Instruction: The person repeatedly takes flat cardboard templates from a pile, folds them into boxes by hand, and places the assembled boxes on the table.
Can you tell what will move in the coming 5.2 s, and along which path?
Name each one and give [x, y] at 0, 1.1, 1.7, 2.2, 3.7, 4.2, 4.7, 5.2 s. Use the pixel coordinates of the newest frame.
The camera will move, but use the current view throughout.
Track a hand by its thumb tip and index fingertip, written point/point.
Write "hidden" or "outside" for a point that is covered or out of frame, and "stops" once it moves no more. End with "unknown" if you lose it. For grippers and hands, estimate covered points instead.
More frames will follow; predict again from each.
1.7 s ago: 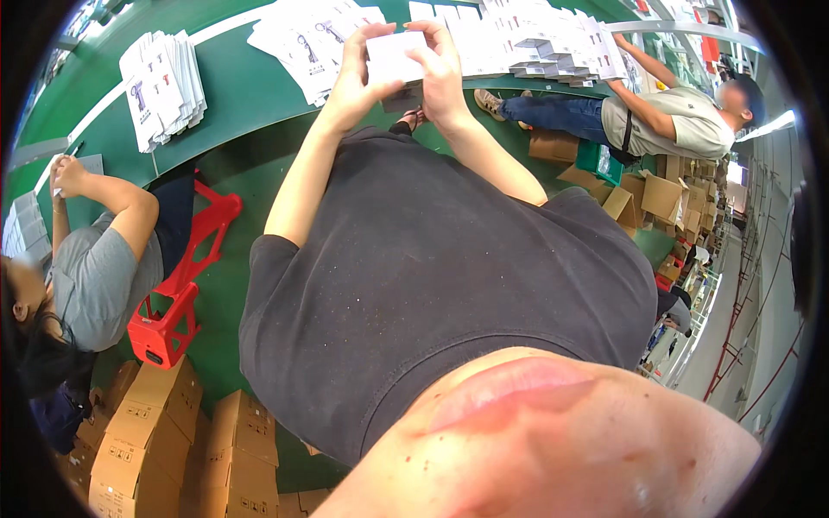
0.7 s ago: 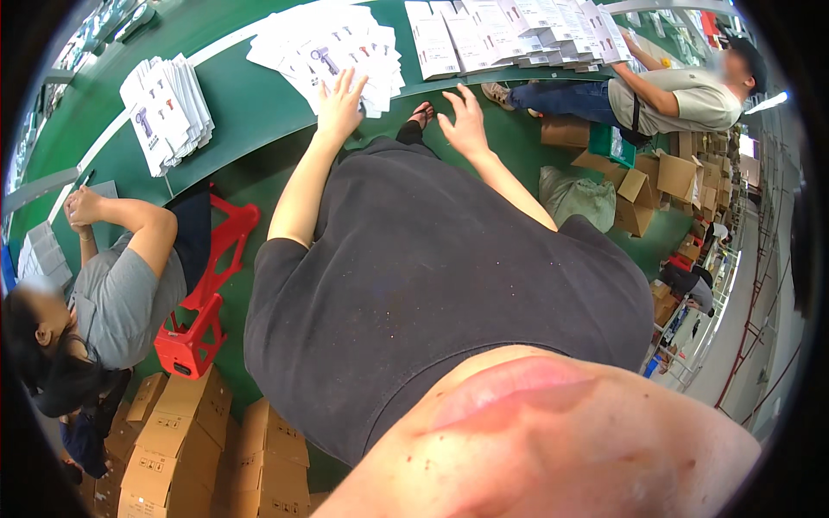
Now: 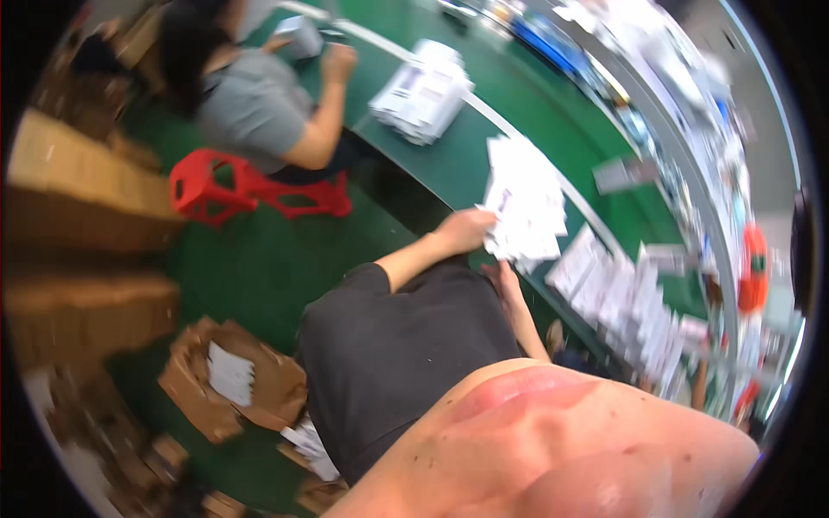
white printed cardboard box: [513, 218] [537, 248] [573, 257] [570, 258] [587, 265] [589, 256] hidden hidden
white printed cardboard box: hidden hidden hidden hidden hidden [496, 195] [551, 171] [549, 234]
left hand: [485, 230]/[490, 228] [507, 251]/[517, 241] [558, 280]/[573, 237] [558, 252]/[571, 222] [524, 209]/[547, 193] [460, 223]/[483, 213] [495, 181]/[513, 167] [518, 245]/[536, 233]
right hand: [498, 257]/[490, 257] [513, 266]/[561, 230] [567, 273]/[588, 239] [575, 264]/[590, 235] [568, 286]/[586, 283] [556, 280]/[562, 275] [555, 241]/[583, 216] [533, 265]/[582, 213]

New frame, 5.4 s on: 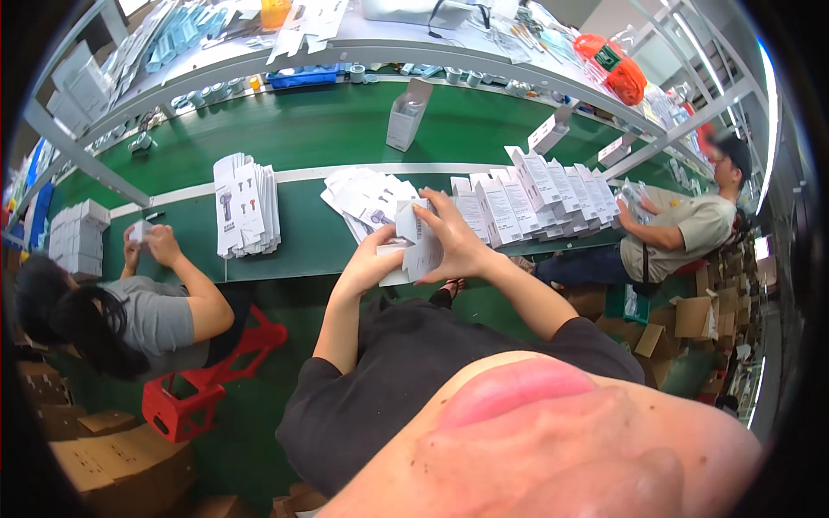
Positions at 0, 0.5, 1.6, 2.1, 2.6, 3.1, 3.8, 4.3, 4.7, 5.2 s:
white printed cardboard box: [418, 240] [425, 229] [439, 243] [438, 233] [471, 211] stops
left hand: [406, 258]/[405, 230] [426, 243]/[397, 186] [426, 240]/[435, 222] [429, 255]/[426, 210] [395, 235]/[388, 211] [426, 255]/[425, 230] [424, 245]/[423, 228] [407, 253]/[407, 241] [403, 257]/[406, 240] [408, 249]/[403, 241]
right hand: [423, 275]/[413, 207] [444, 243]/[441, 186] [444, 243]/[436, 214] [429, 251]/[441, 208] [467, 247]/[477, 232] [427, 314]/[426, 306] [423, 278]/[420, 278] [457, 250]/[453, 256] [454, 268]/[462, 273] [454, 270]/[464, 275]

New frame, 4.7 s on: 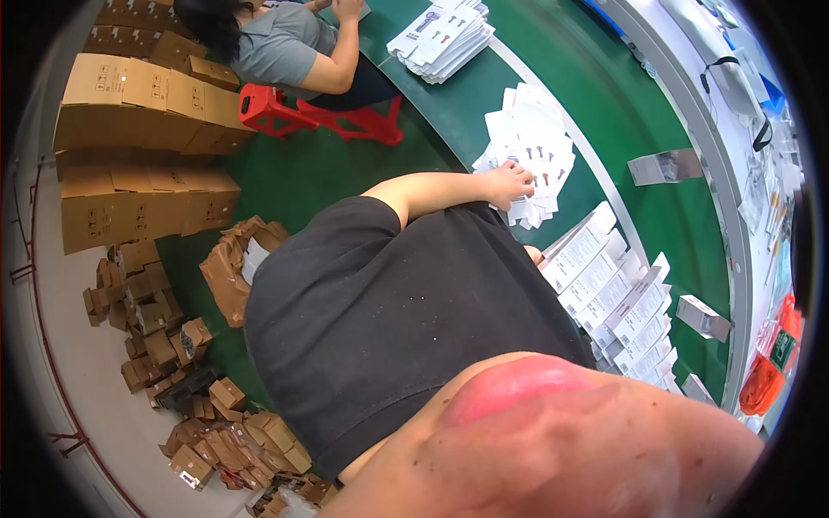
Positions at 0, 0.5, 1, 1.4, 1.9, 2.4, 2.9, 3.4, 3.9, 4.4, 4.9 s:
white printed cardboard box: [528, 164] [528, 164] [528, 164] [528, 164] [528, 164] [528, 164] [528, 164] [518, 168] [520, 165] [485, 167] [486, 148]
left hand: [508, 200]/[526, 194] [520, 201]/[526, 193] [550, 173]/[537, 182] [553, 179]/[539, 187] [551, 177]/[533, 186] [555, 170]/[539, 182] [513, 200]/[514, 196] [500, 208]/[526, 202] [525, 200]/[540, 198] [459, 164]/[489, 132] [468, 148]/[480, 127]
right hand: [530, 258]/[529, 268] [530, 259]/[530, 270] [534, 263]/[532, 275] [520, 279]/[517, 289] [552, 294]/[541, 309] [544, 265]/[536, 274] [546, 262]/[537, 264] [538, 260]/[529, 262] [532, 251]/[520, 251] [458, 177]/[535, 140] [457, 159]/[513, 121]

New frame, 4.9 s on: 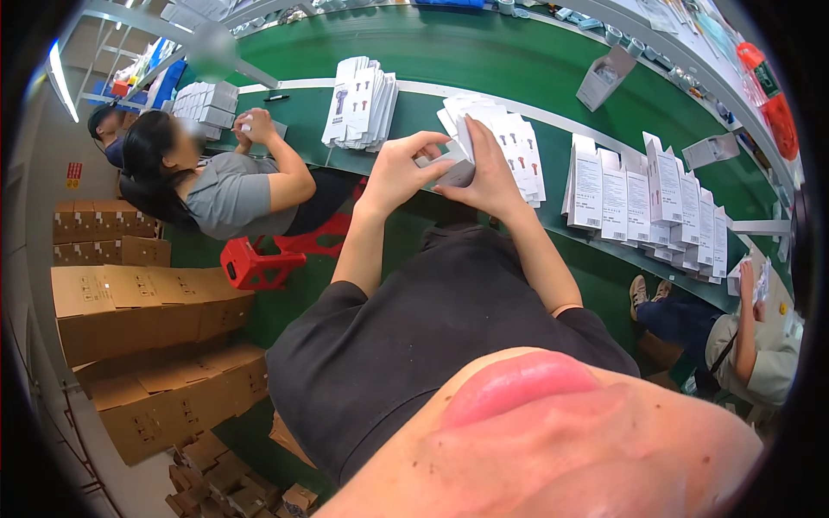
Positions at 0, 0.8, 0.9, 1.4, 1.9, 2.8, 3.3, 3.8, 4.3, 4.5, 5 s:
white printed cardboard box: [459, 153] [432, 152] [435, 145] [438, 157] [441, 147] [458, 163] [457, 140] [647, 210] hidden hidden hidden
white printed cardboard box: hidden hidden hidden hidden hidden hidden hidden [482, 152] [514, 161] [503, 162] [469, 158]
left hand: [445, 166]/[441, 144] [414, 151]/[412, 145] [414, 148]/[411, 142] [463, 168]/[443, 112] [459, 158]/[440, 110] [475, 165]/[478, 149] [459, 179]/[455, 138] [495, 209]/[503, 167] [497, 180]/[507, 168] [471, 164]/[481, 141] [447, 159]/[452, 142]
right hand: [442, 187]/[462, 122] [430, 183]/[440, 124] [436, 181]/[449, 119] [478, 158]/[476, 120] [481, 130]/[474, 115] [489, 158]/[484, 126] [477, 184]/[495, 143] [638, 216]/[651, 210] [542, 187]/[549, 173] [514, 168]/[523, 144] [472, 190]/[480, 127]

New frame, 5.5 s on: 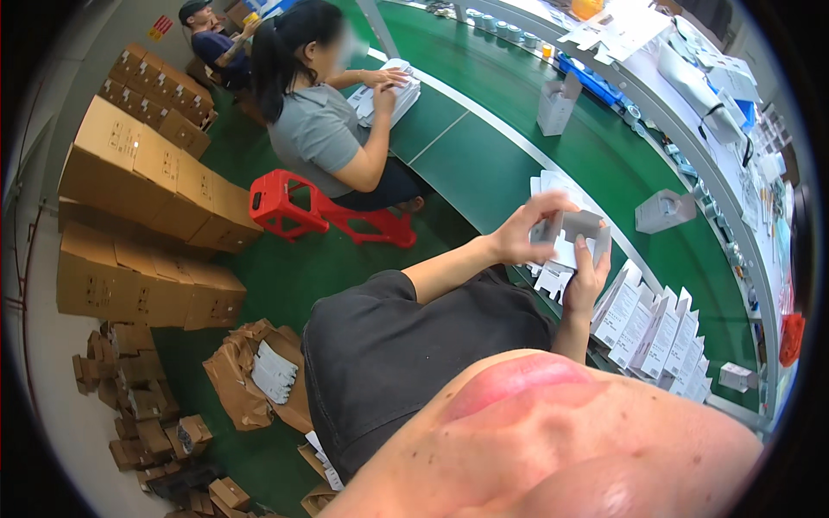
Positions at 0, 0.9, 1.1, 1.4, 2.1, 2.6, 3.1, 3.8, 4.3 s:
white printed cardboard box: [574, 241] [567, 260] [565, 252] [605, 269] hidden hidden hidden hidden hidden
white printed cardboard box: hidden hidden hidden [565, 255] [569, 258] [527, 237] [542, 231] [562, 237] [575, 236]
left hand: [556, 232]/[574, 199] [558, 262]/[571, 251] [544, 276]/[567, 230] [552, 264]/[572, 238] [542, 272]/[558, 262] [511, 247]/[520, 231] [532, 251]/[547, 196] [561, 219]/[573, 203] [566, 244]/[573, 208]
right hand: [577, 245]/[589, 218] [572, 265]/[583, 238] [564, 259]/[589, 234] [587, 295]/[611, 281] [578, 303]/[585, 295] [509, 264]/[555, 213] [538, 253]/[572, 210] [574, 242]/[584, 213] [578, 235]/[579, 218]

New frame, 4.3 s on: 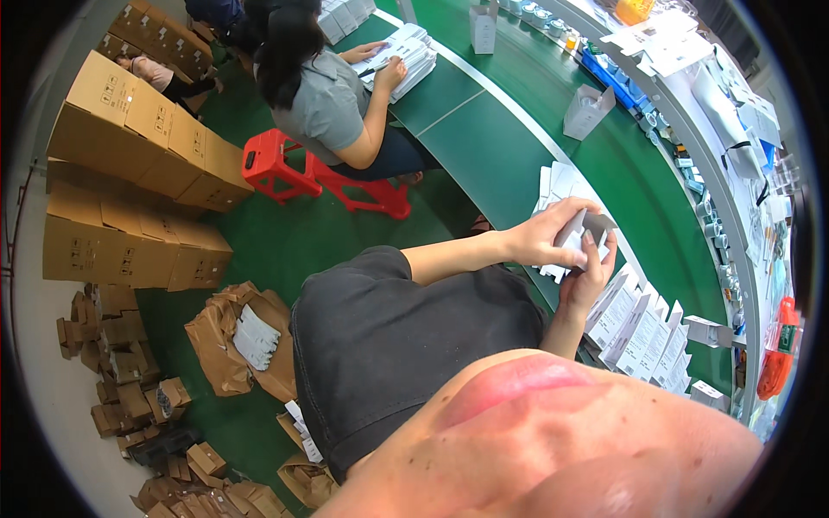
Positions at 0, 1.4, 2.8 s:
white printed cardboard box: [586, 238] [573, 245] [595, 292]
left hand: [577, 245]/[589, 211] [568, 241]/[585, 215] [549, 250]/[566, 230]
right hand: [589, 238]/[591, 220] [593, 254]/[594, 233] [579, 295]/[603, 293]

